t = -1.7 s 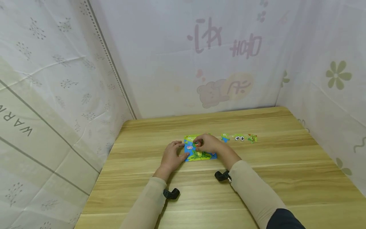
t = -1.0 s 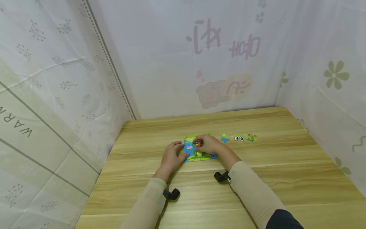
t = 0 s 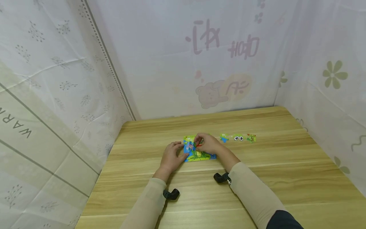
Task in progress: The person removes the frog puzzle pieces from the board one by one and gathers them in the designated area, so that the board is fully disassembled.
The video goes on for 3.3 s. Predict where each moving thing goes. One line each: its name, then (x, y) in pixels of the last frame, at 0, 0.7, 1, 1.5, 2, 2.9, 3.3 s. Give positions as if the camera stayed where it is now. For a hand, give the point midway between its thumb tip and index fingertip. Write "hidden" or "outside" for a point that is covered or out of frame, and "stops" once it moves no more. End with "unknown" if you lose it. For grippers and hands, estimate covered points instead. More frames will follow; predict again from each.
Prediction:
blue puzzle piece with pink lotus: (191, 146) (191, 145) (191, 145) (192, 145) (193, 145) (193, 145) (197, 142)
right hand: (191, 147) (192, 145) (192, 144) (192, 141) (193, 143) (195, 143) (199, 140)

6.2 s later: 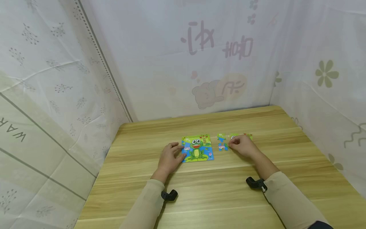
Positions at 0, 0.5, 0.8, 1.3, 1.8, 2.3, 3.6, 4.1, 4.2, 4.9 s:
right hand: (226, 146) (226, 146) (226, 145) (220, 144) (204, 146) (195, 147) (196, 145) (196, 145) stops

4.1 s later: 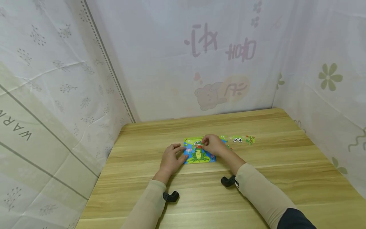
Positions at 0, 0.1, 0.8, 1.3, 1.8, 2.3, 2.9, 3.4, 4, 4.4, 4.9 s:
puzzle piece with red frog mouth: (199, 149) (199, 149) (201, 148) (207, 146) (215, 145) (223, 143) (232, 143) (238, 147) (239, 150) stops
right hand: (198, 147) (198, 147) (201, 146) (207, 146) (215, 144) (223, 143) (234, 143) (239, 147) stops

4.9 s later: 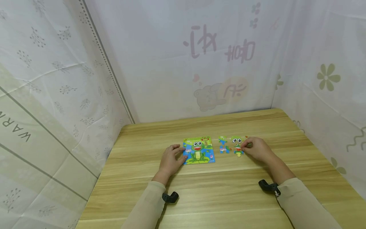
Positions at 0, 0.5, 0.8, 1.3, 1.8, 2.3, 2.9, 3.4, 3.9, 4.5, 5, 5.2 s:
right hand: (239, 150) (238, 149) (235, 148) (223, 148) (211, 147) (206, 149) stops

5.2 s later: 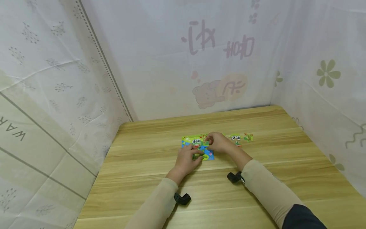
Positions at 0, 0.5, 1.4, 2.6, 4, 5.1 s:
blue puzzle piece with green lily pads: (206, 147) (206, 146) (205, 146) (219, 142) (246, 144) (252, 148)
right hand: (203, 146) (202, 143) (203, 143) (219, 138) (249, 141) (252, 144)

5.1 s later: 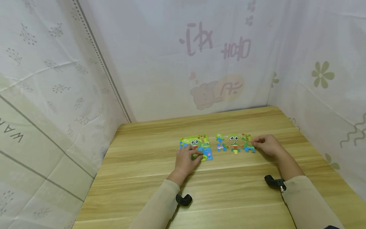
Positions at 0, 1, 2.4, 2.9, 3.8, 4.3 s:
left hand: (199, 157) (199, 157) (182, 152) (177, 154) (177, 158) (177, 158)
right hand: (250, 144) (249, 144) (227, 140) (208, 141) (185, 151) (185, 156)

